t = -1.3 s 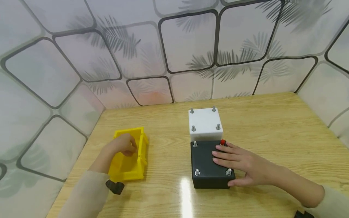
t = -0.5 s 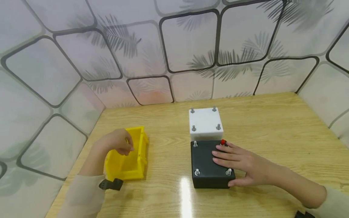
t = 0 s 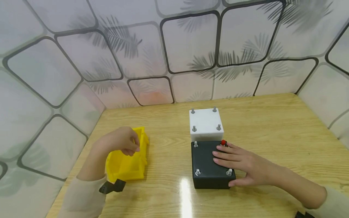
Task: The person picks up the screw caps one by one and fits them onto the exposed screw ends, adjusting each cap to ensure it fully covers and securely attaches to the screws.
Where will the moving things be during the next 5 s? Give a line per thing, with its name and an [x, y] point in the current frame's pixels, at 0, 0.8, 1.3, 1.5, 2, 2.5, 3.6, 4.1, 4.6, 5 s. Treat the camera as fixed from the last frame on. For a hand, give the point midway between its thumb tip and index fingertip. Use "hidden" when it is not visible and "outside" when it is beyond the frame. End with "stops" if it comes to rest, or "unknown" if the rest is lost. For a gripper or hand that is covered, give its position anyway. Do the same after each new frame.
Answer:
red screw cap: hidden hidden [165, 149] [171, 149] [184, 155] [199, 161] [229, 166] [231, 168] stops
left hand: [140, 150] [152, 156] [167, 157] [173, 157] [185, 161] [199, 166] [230, 171] stops

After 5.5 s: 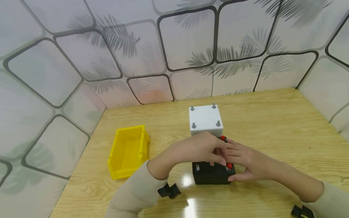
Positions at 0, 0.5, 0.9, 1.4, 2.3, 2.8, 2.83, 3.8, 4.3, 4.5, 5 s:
left hand: [226, 162] [218, 156] [210, 152] [199, 150] [179, 145] [164, 145] [163, 145] [141, 140] [138, 141] [137, 141] [140, 140]

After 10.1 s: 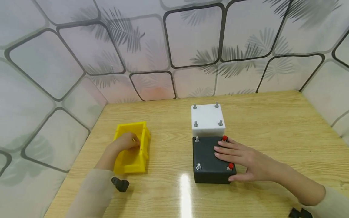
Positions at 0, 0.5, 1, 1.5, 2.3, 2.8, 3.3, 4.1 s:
left hand: [140, 145] [139, 146] [138, 148] [137, 149] [138, 149] [142, 148] [150, 146] [172, 137]

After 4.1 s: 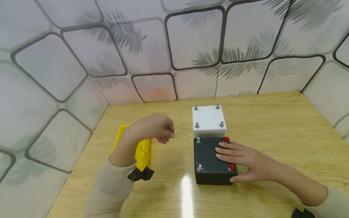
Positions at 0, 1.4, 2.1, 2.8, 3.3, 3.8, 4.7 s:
red screw cap: hidden [196, 132] [197, 137] [198, 138] stops
left hand: [173, 138] [197, 137] [199, 139] [200, 139] [199, 139] [194, 138] [183, 139]

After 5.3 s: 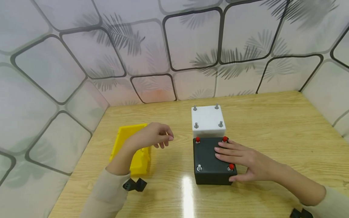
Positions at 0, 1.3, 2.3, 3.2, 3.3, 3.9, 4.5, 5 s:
left hand: [172, 140] [149, 141] [140, 144] [142, 147] [143, 147] [144, 148] [142, 149] [140, 151]

